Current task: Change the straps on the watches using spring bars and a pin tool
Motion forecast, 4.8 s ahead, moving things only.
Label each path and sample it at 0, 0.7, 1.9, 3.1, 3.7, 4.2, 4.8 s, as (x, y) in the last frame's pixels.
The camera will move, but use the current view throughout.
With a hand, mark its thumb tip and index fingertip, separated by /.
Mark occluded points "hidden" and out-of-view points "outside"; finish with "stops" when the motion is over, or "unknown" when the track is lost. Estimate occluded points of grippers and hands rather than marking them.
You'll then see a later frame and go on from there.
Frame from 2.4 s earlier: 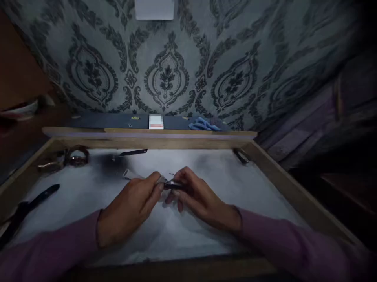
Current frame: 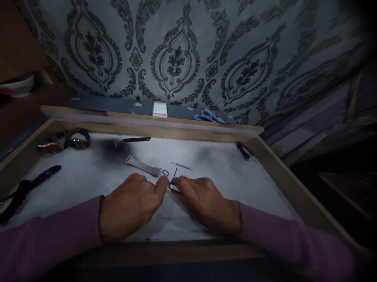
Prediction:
smartwatch with gray strap: (175, 188) (182, 172) (211, 151) (186, 165) (185, 174) (191, 166) (185, 170)
gray strap half with buckle: (143, 166) (143, 166) (143, 166) (159, 164) (167, 175) (166, 171) (168, 169)
left hand: (153, 190)/(161, 193) (164, 177)/(159, 189) (155, 157)/(146, 165) (165, 168)/(164, 167) (175, 179)/(165, 189) (173, 179)/(168, 183) (171, 160)/(168, 174)
right hand: (176, 191)/(172, 194) (180, 177)/(181, 181) (196, 145)/(194, 164) (175, 163)/(176, 171) (168, 177)/(171, 175) (173, 167)/(179, 170) (184, 151)/(179, 172)

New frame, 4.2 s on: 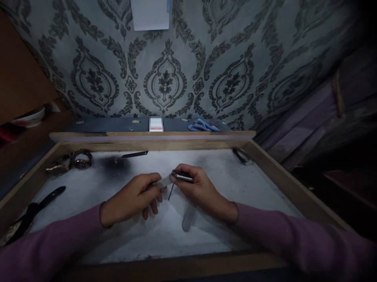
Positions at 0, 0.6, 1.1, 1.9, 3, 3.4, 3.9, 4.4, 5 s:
smartwatch with gray strap: (183, 176) (177, 181) (183, 186) (182, 197) (182, 203) (182, 203) (181, 202) (181, 205) (180, 212)
gray strap half with buckle: (161, 183) (161, 181) (165, 189) (172, 198) (171, 199) (172, 201) (173, 203) (172, 206) (170, 215)
left hand: (168, 190)/(164, 195) (163, 172)/(163, 186) (169, 185)/(162, 195) (176, 194)/(168, 207) (173, 196)/(168, 209) (175, 199)/(171, 215) (176, 201)/(171, 217) (177, 207)/(175, 222) (176, 215)/(172, 228)
right hand: (165, 179)/(173, 181) (174, 162)/(173, 183) (177, 168)/(177, 186) (176, 173)/(181, 195) (173, 181)/(179, 207) (172, 181)/(178, 207) (173, 180)/(179, 207) (171, 183)/(175, 213) (170, 191)/(179, 218)

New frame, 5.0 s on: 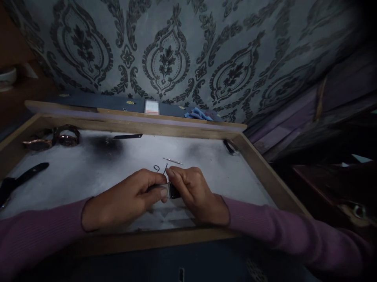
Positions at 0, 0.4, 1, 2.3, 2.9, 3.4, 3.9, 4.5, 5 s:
smartwatch with gray strap: (174, 190) (181, 170) (172, 164) (167, 179) (169, 178) (166, 174) (165, 172) (168, 173) (165, 170)
gray strap half with buckle: (166, 193) (172, 170) (156, 154) (148, 167) (149, 166) (150, 163) (154, 154) hidden hidden
left hand: (171, 193)/(165, 205) (174, 169)/(161, 187) (161, 151)/(161, 152) (162, 154)/(158, 154) (161, 155)/(159, 154) (153, 157)/(152, 166) (160, 160)/(163, 148) (162, 168)/(164, 164) (157, 169)/(156, 167)
right hand: (167, 170)/(172, 196) (175, 147)/(174, 173) (169, 156)/(168, 165) (163, 164)/(163, 170) (169, 155)/(163, 152) (165, 161)/(160, 153) (165, 165)/(157, 148) (169, 159)/(175, 165) (173, 155)/(179, 161)

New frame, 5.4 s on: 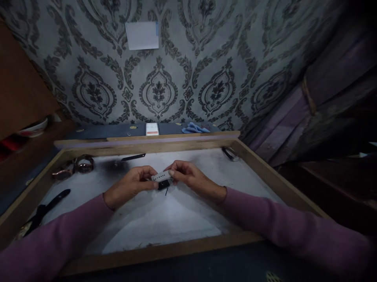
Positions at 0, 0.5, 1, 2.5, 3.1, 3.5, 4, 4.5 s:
smartwatch with gray strap: (163, 183) (163, 190) (162, 188) (164, 191) (168, 177) (170, 183) (166, 185) (161, 188)
left hand: (162, 185)/(159, 182) (163, 184)/(160, 188) (164, 186)/(163, 189) (164, 192)/(161, 195) (155, 176)/(156, 176) (161, 175)/(160, 181) (162, 178)/(158, 182) (162, 181)/(152, 184)
right hand: (167, 171)/(171, 176) (163, 184)/(164, 181) (165, 183)/(167, 183) (161, 192)/(166, 192) (168, 179)/(164, 172) (165, 188)/(161, 173) (163, 188)/(161, 179) (161, 191)/(157, 173)

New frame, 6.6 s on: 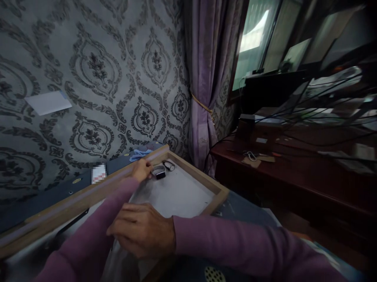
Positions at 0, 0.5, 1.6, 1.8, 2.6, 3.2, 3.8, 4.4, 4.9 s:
round watch with brown strap: outside outside outside outside outside outside outside (75, 243) (102, 229)
left hand: (155, 167)/(154, 168) (156, 176)/(157, 176) outside outside outside outside outside (63, 258)/(71, 262) (86, 238)/(90, 244)
right hand: (113, 234)/(107, 236) (113, 235)/(107, 235) (105, 230)/(101, 237) (102, 220)/(102, 225) (107, 216)/(109, 218) (110, 213)/(110, 217) (113, 207)/(112, 212) (124, 205)/(126, 205) (127, 204)/(126, 207)

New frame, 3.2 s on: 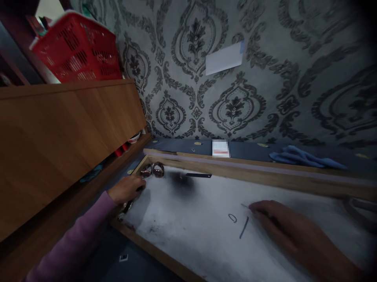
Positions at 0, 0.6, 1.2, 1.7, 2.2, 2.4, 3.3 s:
round watch with brown strap: (158, 169) (159, 171) (207, 200) (236, 214) (240, 209) (240, 206) (233, 204)
rose-gold watch: (146, 170) (146, 170) (146, 170) (146, 170) (146, 170) (146, 170) (148, 178)
left hand: (138, 190)/(143, 192) (159, 176)/(163, 177) (205, 206)/(207, 214) (227, 211)/(229, 220) (236, 217)/(244, 220) (234, 212)/(243, 211) (149, 183)/(150, 180)
right hand: (259, 211)/(251, 212) (264, 208)/(254, 208) (271, 214)/(272, 215) (276, 217)/(273, 218) (271, 217)/(250, 204) (271, 225)/(250, 213) (249, 219)/(243, 221)

